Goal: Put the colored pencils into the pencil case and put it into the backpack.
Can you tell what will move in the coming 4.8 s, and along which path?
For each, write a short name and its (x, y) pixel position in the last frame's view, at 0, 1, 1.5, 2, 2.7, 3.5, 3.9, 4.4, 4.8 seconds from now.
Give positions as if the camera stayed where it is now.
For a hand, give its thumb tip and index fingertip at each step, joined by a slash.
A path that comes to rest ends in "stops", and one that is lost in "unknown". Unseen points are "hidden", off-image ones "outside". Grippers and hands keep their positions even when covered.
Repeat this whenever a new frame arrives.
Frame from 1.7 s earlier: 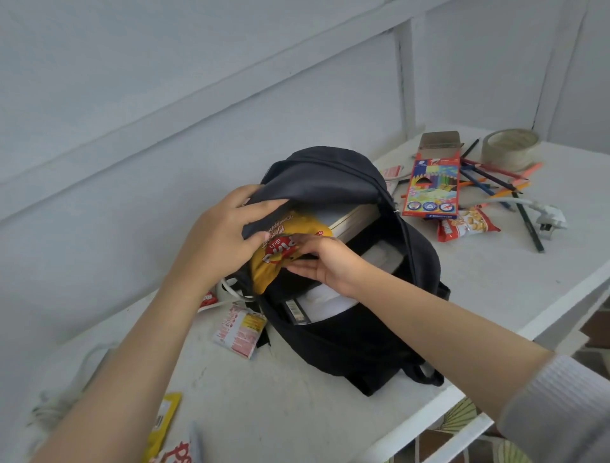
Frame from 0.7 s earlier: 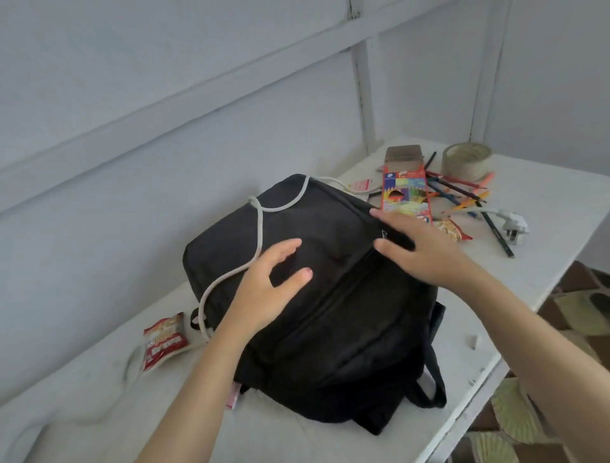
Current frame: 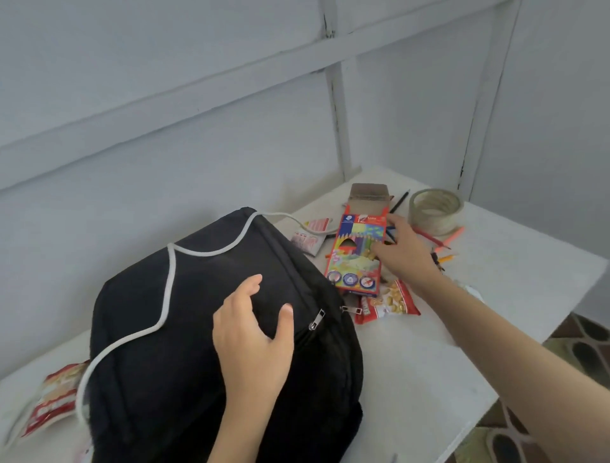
red colored pencil box: (357, 251) (470, 224) (588, 245) (545, 278) (533, 298) (541, 301) stops
yellow pencil: (443, 260) (443, 260) (443, 260) (443, 260) (443, 260) (434, 276) (416, 253) (400, 239) (464, 215)
dark green pencil: (450, 303) (450, 303) (450, 303) (450, 303) (450, 303) (450, 303) (431, 284) (492, 237) (594, 223)
left hand: (284, 306)/(260, 274) (495, 283)/(438, 214) (606, 299)/(552, 226) (542, 330)/(508, 253) (512, 354)/(481, 276) (428, 287)/(431, 266) (411, 255)/(420, 243) (394, 239)/(392, 228) (451, 214)/(455, 205)
right hand: (371, 242)/(379, 215) (478, 233)/(479, 177) (583, 201)/(588, 176) (548, 228)/(544, 208) (537, 241)/(529, 235) (453, 260)/(451, 254) (444, 261)/(444, 253) (494, 210)/(499, 209) (589, 176)/(596, 175)

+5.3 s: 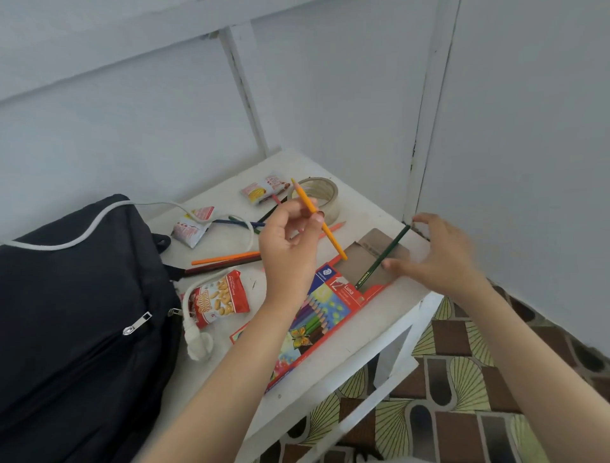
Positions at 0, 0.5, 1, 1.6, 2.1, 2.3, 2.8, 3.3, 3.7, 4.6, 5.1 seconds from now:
yellow pencil: (318, 219) (358, 220) (369, 263) (362, 287) (362, 287) (362, 287) (362, 287) (362, 287) (362, 287) hidden hidden
dark green pencil: (383, 256) (366, 287) (366, 287) (366, 287) (366, 287) (366, 287) (366, 287) (366, 287) (366, 287) hidden hidden
peach pencil: (329, 230) (329, 230) (329, 230) (329, 230) (314, 240) (319, 240) (362, 212) (374, 252) (361, 273) (363, 284) (363, 284)
dark purple pencil: (287, 243) (287, 243) (287, 243) (287, 243) (288, 248) (296, 249) (298, 236) (301, 206) (313, 211) (357, 234) (361, 273)
left hand: (316, 215)/(318, 204) (358, 218)/(360, 196) (356, 266)/(368, 259) (366, 301)/(353, 293) (288, 254)/(291, 256) (286, 260)/(306, 247) (300, 240)/(303, 225) (291, 196)/(288, 172) (301, 193)/(293, 166) (354, 250)/(358, 221) (348, 284)/(348, 288)
right hand: (382, 260)/(410, 219) (405, 259)/(396, 253) (418, 261)/(398, 250) (387, 272)/(372, 271) (342, 218)/(328, 213) (342, 221)/(334, 222) (393, 181)/(391, 175) (391, 220)/(406, 205) (387, 268)/(385, 249) (405, 261)/(378, 261) (398, 259)/(377, 250)

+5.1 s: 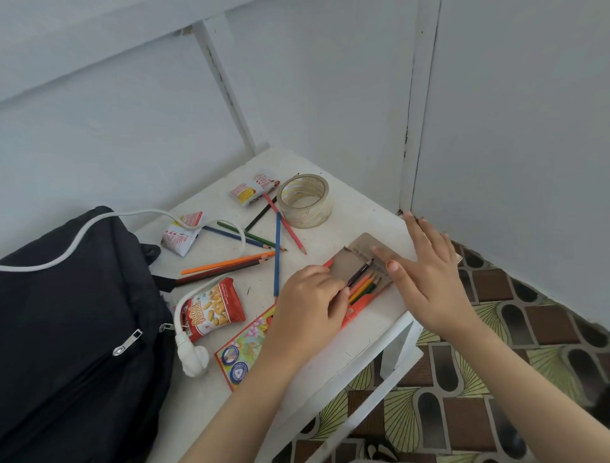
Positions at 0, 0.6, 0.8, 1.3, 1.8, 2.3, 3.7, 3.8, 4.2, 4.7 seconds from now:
light blue pencil: (277, 254) (277, 251) (272, 249) (248, 236) (298, 220) (323, 221) hidden hidden hidden hidden
pink pencil: (285, 223) (279, 223) (275, 220) (293, 225) (370, 243) (361, 259) hidden hidden hidden hidden
red pencil: (221, 270) (221, 270) (221, 270) (221, 270) (221, 270) (221, 270) (221, 270) (222, 274) (229, 271) (360, 249)
brown pencil: (221, 273) (221, 273) (221, 273) (221, 273) (221, 273) (221, 273) (211, 276) (211, 278) (214, 276) (222, 235)
left hand: (344, 286)/(344, 288) (289, 271)/(266, 265) (268, 275)/(265, 276) (233, 224)/(228, 217) (285, 199)/(282, 185) (323, 210)/(320, 174) (236, 287)/(244, 266) (230, 281)/(237, 259) (219, 272)/(233, 263) (227, 234)/(229, 223)
right hand: (394, 256)/(371, 246) (304, 251)/(317, 247) (319, 256)/(323, 255) (351, 188)/(347, 191) (425, 190)/(423, 188) (383, 249)/(391, 219) (302, 276)/(292, 266) (279, 284)/(276, 273) (265, 280)/(266, 278) (411, 201)/(401, 203)

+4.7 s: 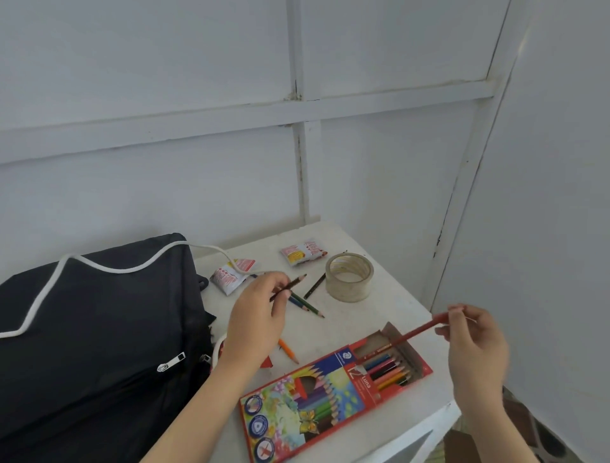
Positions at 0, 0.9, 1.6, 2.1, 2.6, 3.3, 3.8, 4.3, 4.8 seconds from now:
red pencil: (405, 337) (379, 355) hidden hidden hidden hidden hidden hidden hidden
brown pencil: (284, 289) (374, 298) (388, 337) (366, 349) hidden hidden hidden hidden hidden
orange pencil: (284, 347) (284, 347) (284, 347) (284, 347) (263, 331) (306, 315) (362, 266) (396, 305) (397, 316)
green pencil: (305, 303) (305, 303) (305, 303) (305, 303) (291, 292) (428, 337) (401, 351) (384, 363) (384, 363)
left hand: (287, 290)/(292, 281) (376, 285)/(380, 274) (380, 330)/(391, 321) (329, 356)/(342, 348) (266, 396)/(277, 386) (311, 317)/(318, 313) (349, 273)/(358, 263) (392, 277)/(399, 267) (408, 292)/(423, 268)
right hand: (456, 306)/(447, 306) (416, 348)/(402, 353) (420, 351)/(402, 339) (382, 350)/(379, 349) (333, 333)/(337, 332) (473, 299)/(469, 298) (435, 321)/(438, 320) (422, 349)/(405, 359) (425, 352)/(404, 351)

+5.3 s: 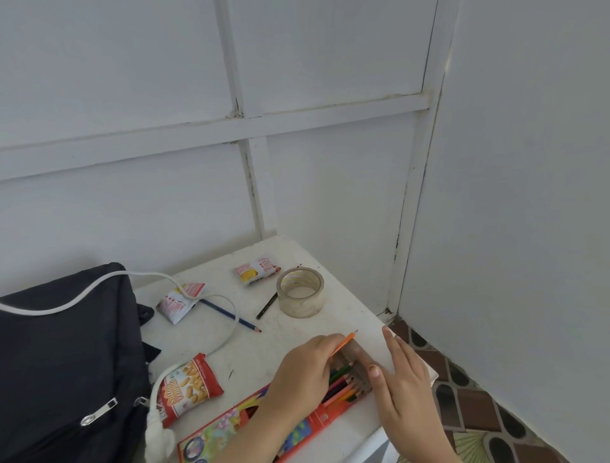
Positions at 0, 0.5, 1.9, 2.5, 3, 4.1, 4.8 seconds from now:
orange pencil: (338, 347) (318, 376) hidden hidden hidden hidden hidden
dark blue pencil: (230, 315) (230, 315) (226, 250) (223, 286) (261, 297) (337, 330) (347, 346)
black pencil: (270, 304) (270, 304) (268, 270) (366, 337) (359, 362) (335, 390) (335, 390)
left hand: (337, 346)/(350, 321) (301, 371)/(307, 375) (226, 259)/(232, 252) (213, 274)/(206, 257) (249, 280)/(242, 262) (337, 306)/(350, 287) (336, 349)/(351, 327)
right hand: (371, 364)/(352, 339) (331, 360)/(323, 370) (294, 254)/(293, 252) (389, 288)/(392, 283) (386, 329)/(397, 322) (376, 379)/(359, 375) (376, 373)/(363, 345)

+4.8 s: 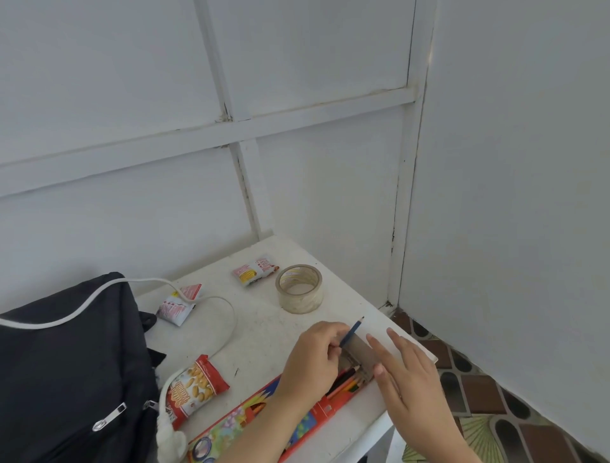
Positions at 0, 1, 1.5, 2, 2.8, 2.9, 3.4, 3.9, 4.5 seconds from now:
red colored pencil box: (270, 420) (267, 420) (266, 420) (277, 417) (273, 418) (273, 418) (270, 423) (270, 426) (267, 432)
dark blue pencil: (348, 336) (324, 364) (324, 369) hidden hidden hidden hidden hidden hidden
left hand: (337, 340)/(351, 318) (329, 408)/(325, 387) (340, 425)/(319, 362) (312, 458)/(307, 381) (300, 452)/(302, 386) (300, 451)/(302, 386) outside/(292, 381) outside/(269, 378) outside/(273, 380)
right hand: (378, 359)/(364, 334) (362, 372)/(342, 361) (357, 370)/(338, 340) (351, 404)/(330, 377) (340, 443)/(316, 395) (335, 447)/(310, 400) (336, 437)/(317, 354) (335, 439)/(312, 373) (312, 462)/(294, 364)

